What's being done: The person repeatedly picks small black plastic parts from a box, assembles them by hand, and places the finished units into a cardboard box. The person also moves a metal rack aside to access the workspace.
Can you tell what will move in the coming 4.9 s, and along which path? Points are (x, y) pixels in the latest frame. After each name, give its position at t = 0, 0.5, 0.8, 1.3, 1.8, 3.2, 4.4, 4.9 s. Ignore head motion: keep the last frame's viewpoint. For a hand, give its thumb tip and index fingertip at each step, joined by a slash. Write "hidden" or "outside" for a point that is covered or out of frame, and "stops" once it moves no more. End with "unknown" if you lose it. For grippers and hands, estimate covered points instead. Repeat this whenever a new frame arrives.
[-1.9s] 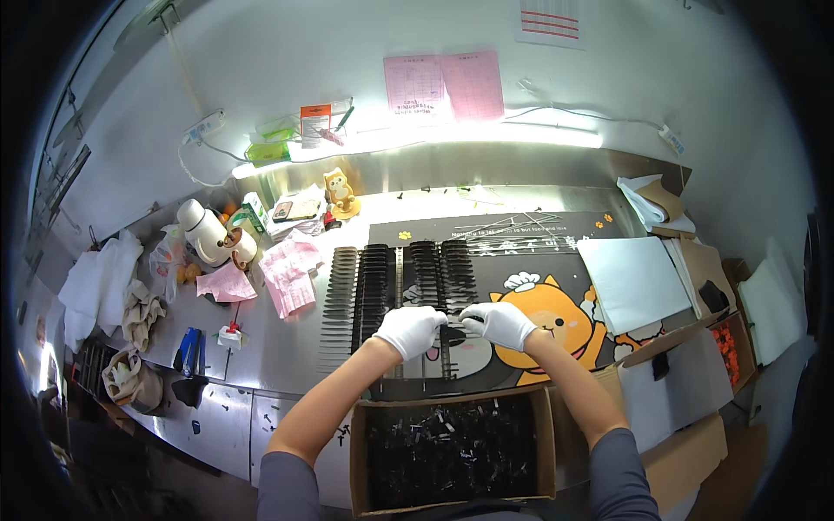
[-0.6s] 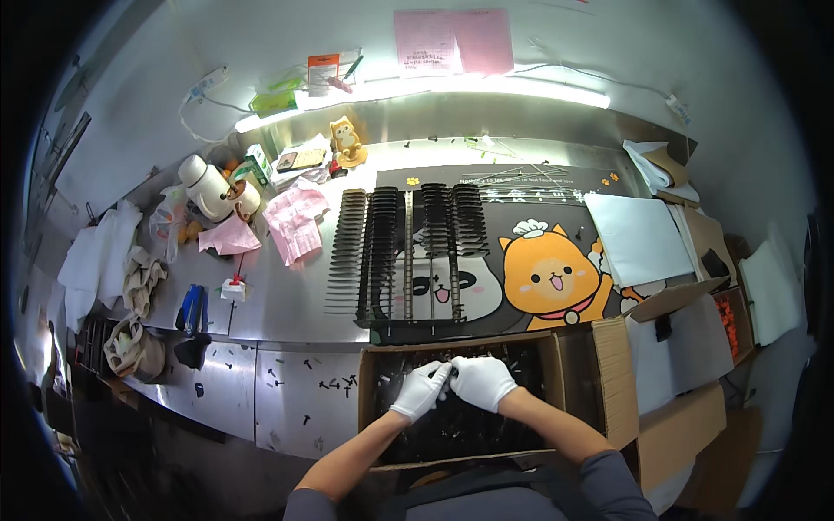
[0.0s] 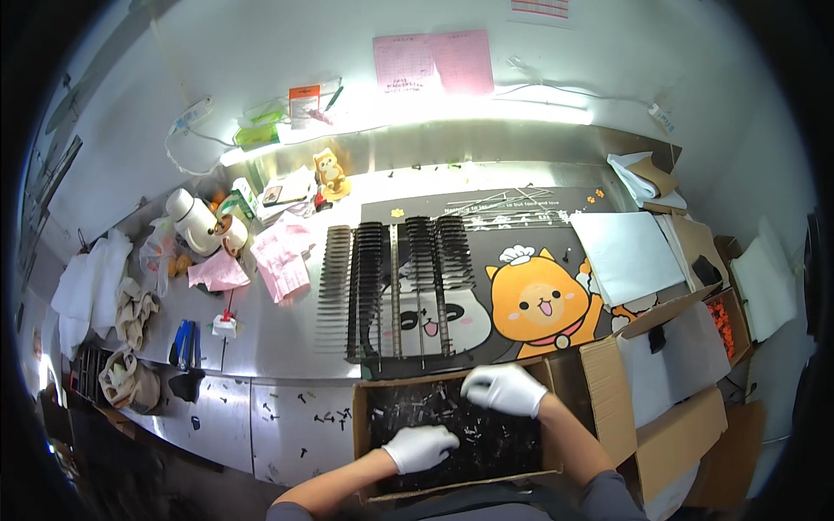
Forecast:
stack of black plastic pieces: (480, 387) (456, 277) (455, 276) (446, 284) (470, 294) (491, 445) (501, 392) (455, 235)
stack of black plastic pieces: hidden (427, 281) (419, 271) (432, 284) (419, 284) hidden (449, 436) (424, 245)
left hand: (442, 444)/(448, 438) (439, 287)/(434, 282) (425, 271)/(421, 267) (433, 291)/(426, 283) (440, 285)/(437, 286) (468, 453)/(461, 444) (449, 438)/(455, 416) (416, 249)/(428, 249)
right hand: (470, 391)/(467, 387) (451, 292)/(447, 271) (455, 296)/(446, 270) (448, 290)/(453, 284) (459, 308)/(454, 299) (483, 466)/(477, 467) (487, 406)/(480, 398) (455, 238)/(452, 235)

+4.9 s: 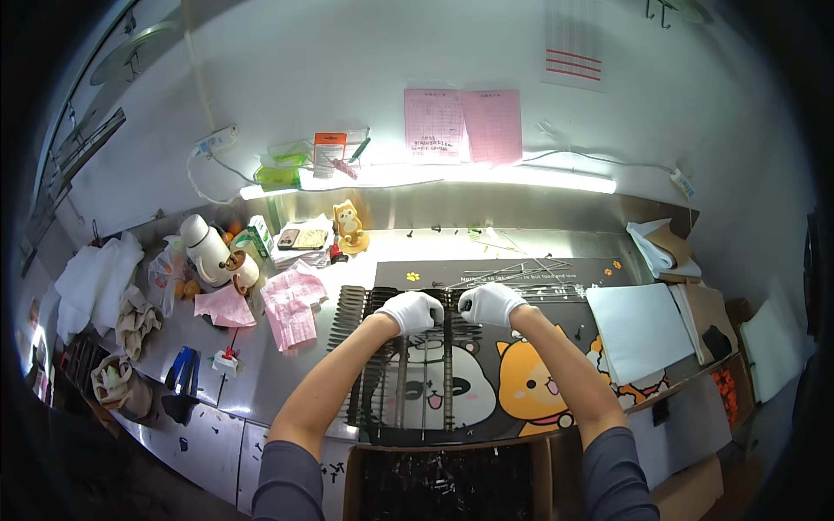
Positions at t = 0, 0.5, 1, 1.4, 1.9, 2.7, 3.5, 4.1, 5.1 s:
stack of black plastic pieces: (467, 306) (459, 315) (457, 330) (475, 344) (497, 361) (473, 468) (485, 481) (483, 491) (654, 411)
stack of black plastic pieces: (434, 314) (443, 314) (440, 326) (434, 345) (453, 326) (455, 491) (439, 493) (461, 510) (597, 463)
left hand: (426, 318)/(438, 318) (446, 333)/(441, 323) (443, 335)/(439, 324) (451, 332)/(440, 328) (464, 314)/(459, 317) (465, 476)/(464, 481) (441, 478)/(453, 454) (475, 500)/(482, 490) (603, 458)/(605, 446)
right hand: (467, 310)/(464, 306) (454, 334)/(453, 318) (451, 332)/(455, 326) (466, 358)/(464, 342) (481, 372)/(482, 355) (472, 473)/(473, 458) (474, 490)/(468, 477) (468, 494)/(466, 476) (651, 428)/(661, 413)

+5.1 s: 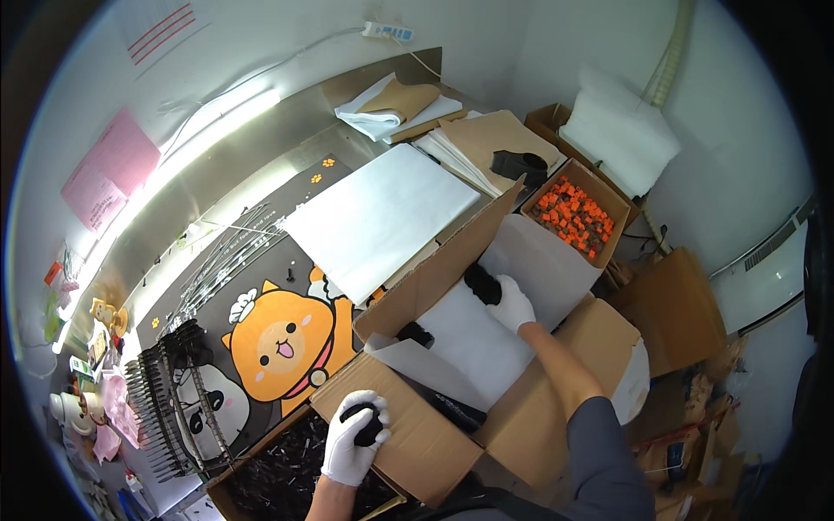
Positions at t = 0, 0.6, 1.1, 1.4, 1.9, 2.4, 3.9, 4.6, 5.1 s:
stack of black plastic pieces: (365, 423) (466, 356) (443, 353) (438, 348) hidden hidden hidden hidden hidden
stack of black plastic pieces: hidden hidden hidden hidden hidden hidden (199, 319) (268, 465) (235, 453)
stack of black plastic pieces: hidden hidden hidden hidden hidden hidden (166, 358) (254, 494) hidden
left hand: (367, 415)/(368, 396) (469, 337)/(451, 314) (447, 437)/(445, 423) (410, 450)/(413, 430) (249, 450)/(240, 445) (229, 437)/(216, 424) (171, 358)/(172, 343) (262, 498)/(259, 480) (243, 496)/(242, 491)
right hand: (492, 302)/(496, 279) (471, 355)/(455, 346) (452, 355)/(442, 344) (448, 351)/(448, 345) (256, 375)/(261, 361) (222, 328)/(225, 323) (190, 322)/(187, 314) (269, 475)/(267, 468) (279, 506)/(282, 496)

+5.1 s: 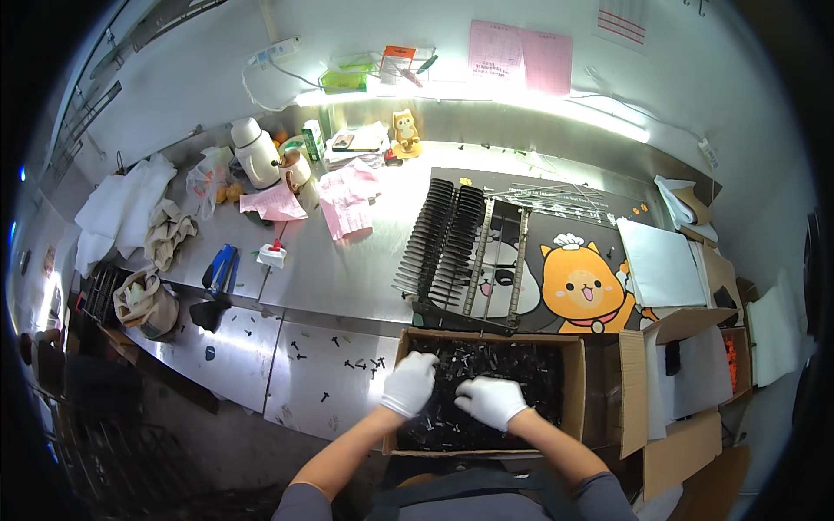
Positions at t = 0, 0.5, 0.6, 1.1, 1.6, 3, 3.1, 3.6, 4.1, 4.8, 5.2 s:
stack of black plastic pieces: (492, 327) (482, 293) (478, 295) (459, 303) (451, 297) (481, 268) (484, 265) (465, 283) (465, 283) (474, 373) (475, 382)
stack of black plastic pieces: hidden hidden hidden (445, 299) (441, 301) (422, 269) (421, 266) (447, 283) (427, 285) (454, 409) (456, 381)
left hand: (428, 366)/(431, 361) (423, 286)/(428, 282) (424, 286)/(429, 284) (442, 306)/(438, 293) (436, 301)/(434, 286) (436, 332)/(444, 324) (428, 269)/(434, 262) (442, 301)/(442, 280) (436, 290)/(433, 284) (467, 386)/(465, 400) (468, 379)/(461, 378)
right hand: (458, 397)/(465, 392) (471, 297)/(475, 295) (451, 290)/(462, 289) (454, 309)/(463, 299) (449, 306)/(461, 306) (475, 324)/(471, 320) (474, 271)/(474, 268) (465, 300)/(468, 284) (449, 290)/(452, 291) (471, 384)/(473, 375) (473, 388)/(471, 378)

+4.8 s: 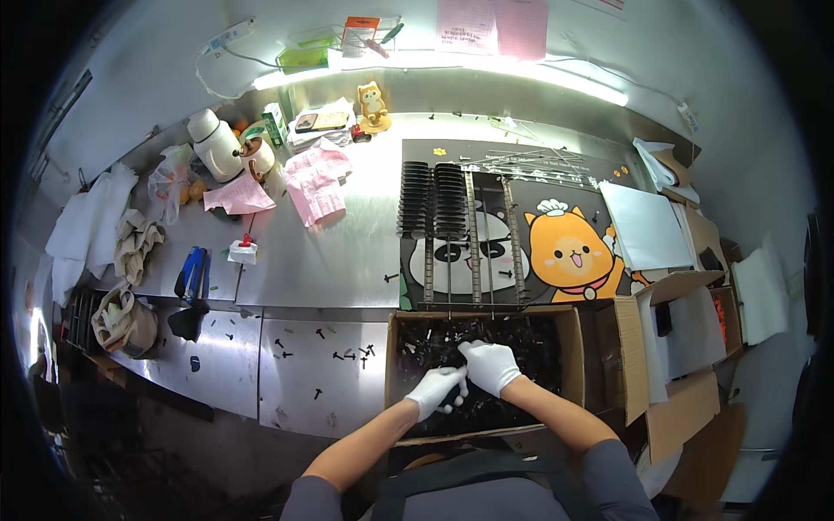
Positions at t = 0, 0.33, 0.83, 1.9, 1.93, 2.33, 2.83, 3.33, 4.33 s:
stack of black plastic pieces: (467, 352) (470, 361) (475, 364) (454, 204) (450, 209) (444, 227) (457, 238) (446, 256) (517, 349)
stack of black plastic pieces: (451, 392) (450, 362) (445, 372) (428, 267) (428, 264) (422, 230) (422, 241) (416, 223) (491, 378)
left hand: (462, 366)/(461, 381) (462, 359)/(455, 359) (460, 378)/(460, 364) (421, 221)/(417, 222) (422, 222)/(415, 222) (420, 246)/(420, 236) (431, 242)/(427, 235) (434, 228)/(435, 221) (508, 364)/(510, 360)
right hand: (465, 364)/(466, 354) (468, 368)/(465, 358) (467, 383)/(465, 371) (443, 217)/(445, 217) (441, 218)/(445, 218) (444, 241)/(450, 234) (445, 231)/(443, 237) (438, 255)/(439, 240) (505, 355)/(506, 325)

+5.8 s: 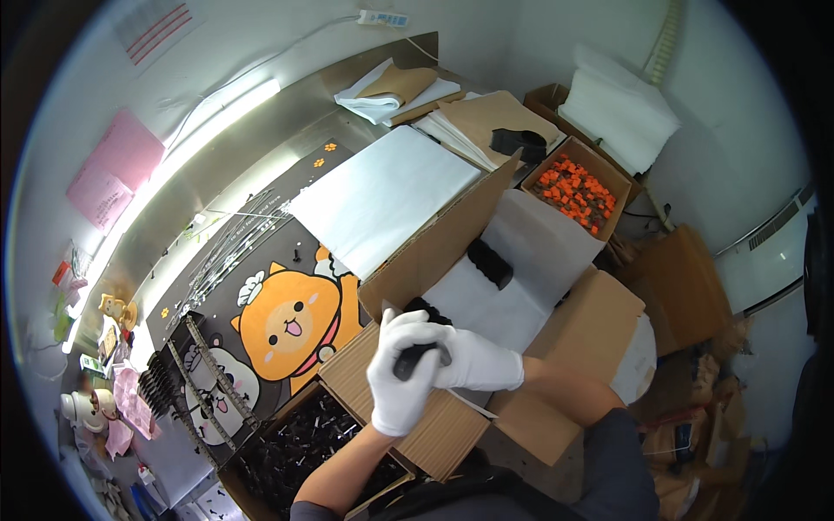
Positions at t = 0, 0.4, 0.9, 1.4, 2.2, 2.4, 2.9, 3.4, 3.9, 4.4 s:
metal rack: (202, 384) (202, 384) (202, 384) (202, 384) (202, 384) (202, 384) (202, 384) (202, 384) (214, 380) (189, 400)
stack of black plastic pieces: (417, 361) (454, 340) (454, 329) hidden hidden hidden hidden hidden hidden hidden
stack of black plastic pieces: hidden hidden hidden hidden hidden (186, 376) (191, 373) (191, 372) (176, 389) (198, 432)
left hand: (425, 355)/(422, 321) (320, 394)/(329, 382) (266, 451)/(269, 439) (213, 437)/(207, 431) (186, 393)/(176, 378) (188, 392)/(183, 383) (192, 388)/(182, 371) (190, 384)/(178, 366) (178, 384)/(182, 382) (208, 438)/(196, 412)
right hand: (421, 374)/(405, 352) (461, 342)/(459, 331) (459, 340)/(461, 317) (474, 318)/(480, 301) (195, 377)/(184, 362) (197, 374)/(194, 364) (196, 380)/(199, 365) (192, 379)/(197, 367) (204, 395)/(195, 389) (196, 436)/(197, 424)

